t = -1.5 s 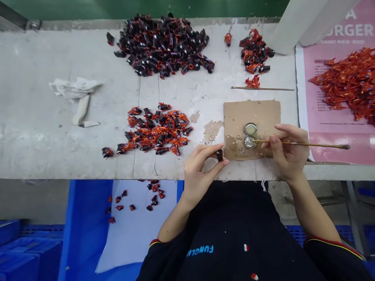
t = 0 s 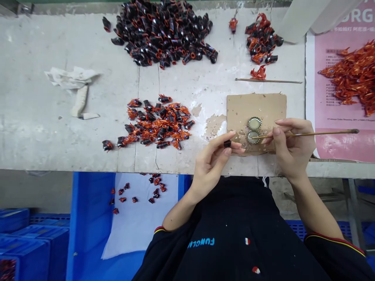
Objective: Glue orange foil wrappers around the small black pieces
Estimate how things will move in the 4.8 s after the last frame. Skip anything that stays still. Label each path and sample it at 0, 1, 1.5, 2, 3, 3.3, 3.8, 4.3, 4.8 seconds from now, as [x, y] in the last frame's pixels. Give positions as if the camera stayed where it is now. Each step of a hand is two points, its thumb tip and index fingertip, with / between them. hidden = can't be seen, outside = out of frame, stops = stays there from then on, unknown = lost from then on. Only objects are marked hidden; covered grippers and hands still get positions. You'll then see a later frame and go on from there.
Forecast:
thin wooden glue stick: [306, 134] [310, 130] [307, 131] [299, 131] [298, 132] [296, 132] [296, 133] stops
small black piece: [227, 144] [234, 145] [249, 146] [248, 146] [248, 147] [247, 146] stops
left hand: [231, 150]/[237, 136] [245, 155]/[243, 136] [259, 158]/[257, 137] [260, 158]/[257, 138] [260, 158]/[255, 141] [259, 157]/[256, 140] [255, 156]/[255, 141] stops
right hand: [273, 131]/[275, 125] [294, 121]/[298, 118] [295, 120]/[295, 118] [282, 125]/[282, 121] [281, 127]/[284, 125] [280, 127]/[283, 127] [280, 128]/[282, 129] [279, 129]/[282, 133] [283, 131]/[284, 131]

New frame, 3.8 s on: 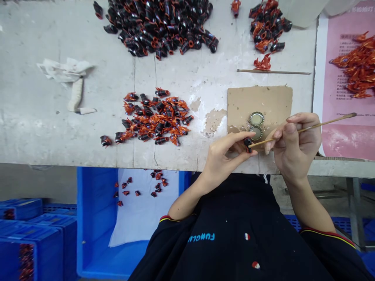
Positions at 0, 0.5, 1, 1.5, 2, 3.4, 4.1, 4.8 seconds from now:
thin wooden glue stick: [302, 130] [303, 132] [303, 133] outside outside [299, 172] [295, 168] [286, 166]
small black piece: [248, 143] [247, 142] [246, 143] [229, 144] [230, 143] [275, 153] [267, 155] [259, 152]
orange foil wrapper: hidden hidden hidden hidden hidden [279, 155] [272, 156] [266, 153]
left hand: [257, 153]/[257, 138] [258, 153]/[258, 136] [255, 152]/[257, 135] [238, 150]/[237, 134] [238, 150]/[239, 133] [289, 163]/[295, 142] [281, 171]/[289, 154] [270, 166]/[271, 152]
right hand: [285, 124]/[288, 126] [284, 125]/[287, 129] [288, 128]/[289, 128] outside [366, 119]/outside [271, 156]/[273, 158] [266, 154]/[272, 154] [266, 152]/[256, 151]

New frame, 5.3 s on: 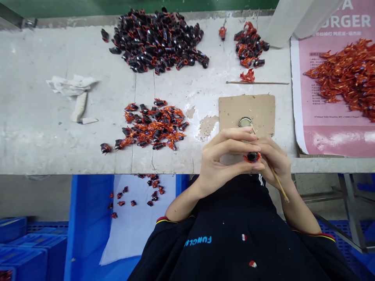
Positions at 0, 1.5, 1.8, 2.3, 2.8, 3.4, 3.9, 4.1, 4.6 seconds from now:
thin wooden glue stick: [270, 164] [251, 150] [255, 147] [288, 143] [303, 137] [301, 131] [291, 129] [300, 128] [286, 131]
small black piece: [253, 157] [215, 141] [189, 136] hidden hidden hidden hidden hidden hidden
orange foil wrapper: [257, 157] [221, 140] [192, 135] hidden hidden hidden hidden hidden hidden
small black piece: hidden hidden hidden [168, 61] [184, 80] [213, 144] [230, 143] [233, 143] [238, 144]
left hand: [269, 175]/[265, 155] [223, 145]/[220, 136] [192, 140]/[189, 128] [169, 72]/[173, 66] [186, 88]/[194, 78] [221, 153]/[217, 135] [242, 152]/[239, 136] [243, 152]/[240, 136] [250, 154]/[244, 139]
right hand: [250, 161]/[241, 153] [233, 146]/[227, 138] [245, 141]/[232, 132] [270, 134]/[253, 117] [272, 131]/[284, 112] [280, 123]/[278, 119] [289, 118]/[289, 117] [297, 116]/[294, 118] [279, 121]/[276, 123]

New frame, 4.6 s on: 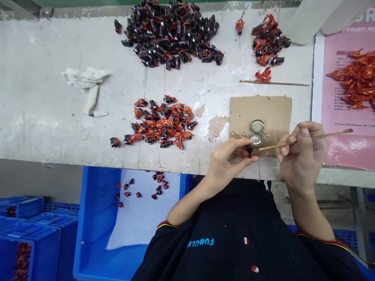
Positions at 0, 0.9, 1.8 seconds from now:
right hand: [299, 128]/[295, 130] [289, 132]/[286, 134] [287, 134]/[285, 134]

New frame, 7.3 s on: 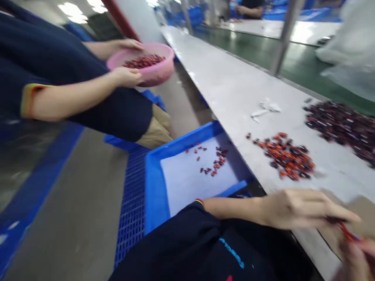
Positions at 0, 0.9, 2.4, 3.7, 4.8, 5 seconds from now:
thin wooden glue stick: hidden [374, 277] [374, 252] outside outside outside
small black piece: [335, 222] [345, 230] [337, 211] [347, 227] [349, 219] [351, 220]
orange foil wrapper: [348, 233] [355, 235] [341, 215] [351, 232] [355, 228] [355, 228]
left hand: [331, 224]/[348, 221] [371, 255]/outside [348, 230]/[361, 215] [371, 241]/[365, 230] [361, 248]/outside [365, 248]/outside
right hand: [332, 233]/[329, 236] [341, 231]/[337, 238] [337, 215]/[340, 215] [341, 226]/[346, 229] [351, 228]/[351, 223] [343, 226]/[350, 226]

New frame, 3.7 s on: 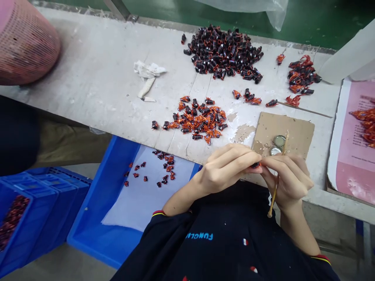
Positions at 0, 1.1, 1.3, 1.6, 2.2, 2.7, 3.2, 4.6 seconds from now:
thin wooden glue stick: [278, 173] [279, 177] [280, 177] [284, 181] [287, 179] [286, 178] [285, 179] [276, 181]
small black piece: [255, 165] [250, 163] [251, 162] [261, 169] [284, 173] [284, 170] [279, 168] [255, 171]
orange foil wrapper: [258, 167] [255, 168] [255, 167] [256, 169] [277, 177] [277, 175] [274, 174] [248, 169]
left hand: [266, 170]/[261, 163] [262, 184]/[262, 159] [264, 182]/[265, 158] [270, 182]/[275, 166] [288, 186]/[284, 171] [283, 181]/[289, 170] [285, 185]/[290, 169] [264, 190]/[249, 175]
right hand: [254, 161]/[256, 164] [255, 167]/[252, 165] [252, 168]/[253, 167] [260, 173]/[255, 167] [276, 177]/[270, 172] [278, 173]/[273, 173] [276, 175]/[271, 171] [245, 178]/[249, 173]

